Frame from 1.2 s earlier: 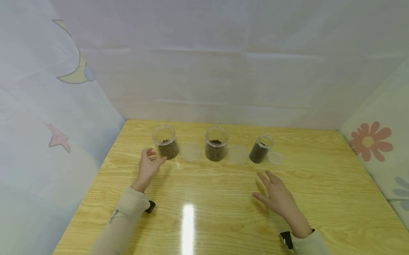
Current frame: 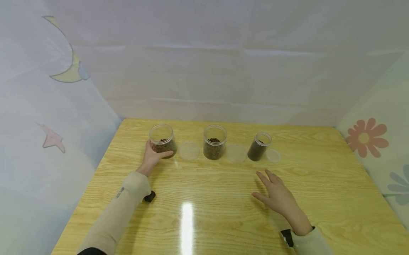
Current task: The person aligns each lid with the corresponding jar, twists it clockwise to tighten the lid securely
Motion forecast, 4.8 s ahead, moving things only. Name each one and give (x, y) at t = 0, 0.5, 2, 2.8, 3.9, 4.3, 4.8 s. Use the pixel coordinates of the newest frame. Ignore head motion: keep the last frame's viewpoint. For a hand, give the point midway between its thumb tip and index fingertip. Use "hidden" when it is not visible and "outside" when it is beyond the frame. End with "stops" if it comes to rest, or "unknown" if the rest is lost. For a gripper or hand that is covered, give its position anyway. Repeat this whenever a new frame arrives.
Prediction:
right hand: (260, 184) (252, 179) (211, 170) (198, 164) (187, 155) (186, 152) (184, 151)

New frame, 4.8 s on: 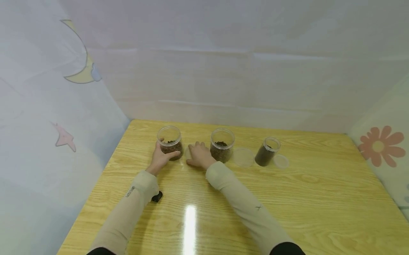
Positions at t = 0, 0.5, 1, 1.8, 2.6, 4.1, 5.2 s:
wide clear jar of coffee beans: (171, 144) (171, 144) (170, 144) (168, 148) (170, 151) (174, 157) (176, 160)
large clear plastic lid: (194, 154) (193, 154) (192, 155) (191, 160) (194, 165) (200, 171) (205, 174)
left hand: (174, 145) (174, 145) (174, 146) (172, 150) (175, 152) (178, 159) (180, 161)
right hand: (191, 154) (190, 153) (188, 154) (188, 158) (191, 163) (197, 168) (203, 173)

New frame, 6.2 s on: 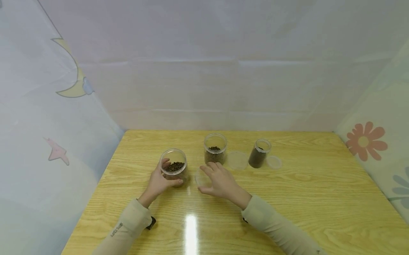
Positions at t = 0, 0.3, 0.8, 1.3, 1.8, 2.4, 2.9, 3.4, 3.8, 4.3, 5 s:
wide clear jar of coffee beans: (174, 168) (175, 169) (177, 169) (179, 171) (183, 173) (186, 174) (188, 175) (191, 175) (192, 176) (197, 177) (202, 179)
large clear plastic lid: (205, 178) (207, 179) (211, 180) (214, 180) (218, 181) (222, 181) (225, 181) (228, 182) (230, 181) (233, 181) (238, 183)
left hand: (179, 170) (180, 171) (181, 172) (183, 173) (186, 175) (190, 176) (191, 177) (194, 178) (196, 179) (201, 180) (206, 181)
right hand: (204, 179) (205, 179) (209, 179) (212, 180) (216, 181) (220, 181) (223, 181) (226, 182) (229, 181) (232, 180) (236, 182)

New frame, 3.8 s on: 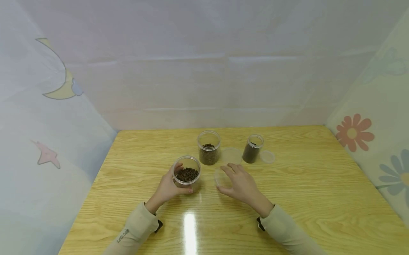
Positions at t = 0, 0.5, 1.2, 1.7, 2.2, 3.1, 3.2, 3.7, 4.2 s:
wide clear jar of coffee beans: (187, 174) (192, 175) (197, 177) (201, 177) (204, 177) (209, 177) (210, 177) (214, 177) (214, 178)
large clear plastic lid: (225, 178) (228, 177) (232, 179) (235, 180) (238, 179) (243, 179) (243, 180) (247, 179) (249, 178)
left hand: (192, 177) (196, 177) (201, 179) (205, 179) (207, 179) (213, 179) (213, 179) (217, 179) (218, 180)
right hand: (224, 178) (227, 177) (231, 178) (234, 179) (237, 179) (242, 179) (242, 179) (246, 179) (249, 176)

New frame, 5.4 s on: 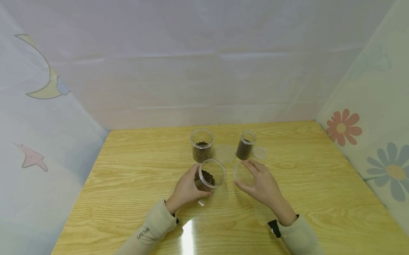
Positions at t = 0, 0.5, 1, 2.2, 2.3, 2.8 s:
large clear plastic lid: (244, 174) (243, 174) (239, 174) (221, 175) stops
right hand: (244, 173) (242, 173) (237, 173) (219, 176) stops

